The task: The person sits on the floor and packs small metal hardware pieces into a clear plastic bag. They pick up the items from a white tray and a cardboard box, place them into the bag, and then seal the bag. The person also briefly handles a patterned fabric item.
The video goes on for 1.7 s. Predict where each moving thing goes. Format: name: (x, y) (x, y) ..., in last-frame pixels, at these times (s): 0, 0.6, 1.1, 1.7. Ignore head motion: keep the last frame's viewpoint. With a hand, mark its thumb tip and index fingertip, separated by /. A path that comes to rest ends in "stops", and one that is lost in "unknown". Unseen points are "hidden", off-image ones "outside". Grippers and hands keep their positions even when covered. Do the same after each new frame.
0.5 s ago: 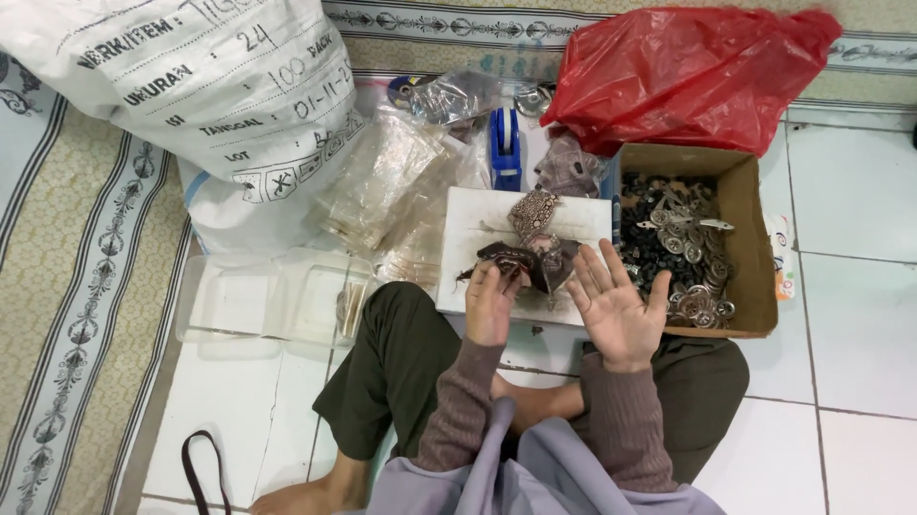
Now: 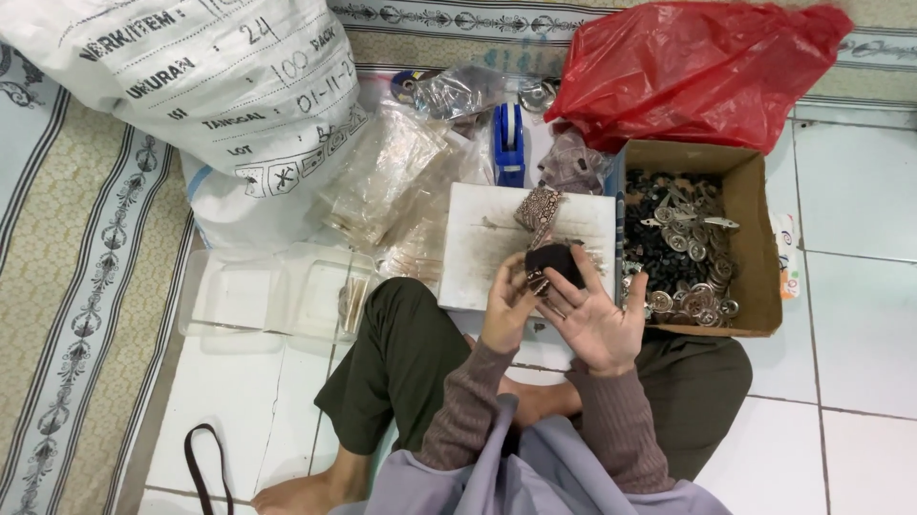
left hand: (541, 289)/(528, 259) (521, 260)/(543, 285) (515, 263)/(537, 260) (548, 286)/(555, 275)
right hand: (649, 277)/(575, 246) (644, 304)/(551, 264) (670, 295)/(592, 255) (637, 291)/(550, 288)

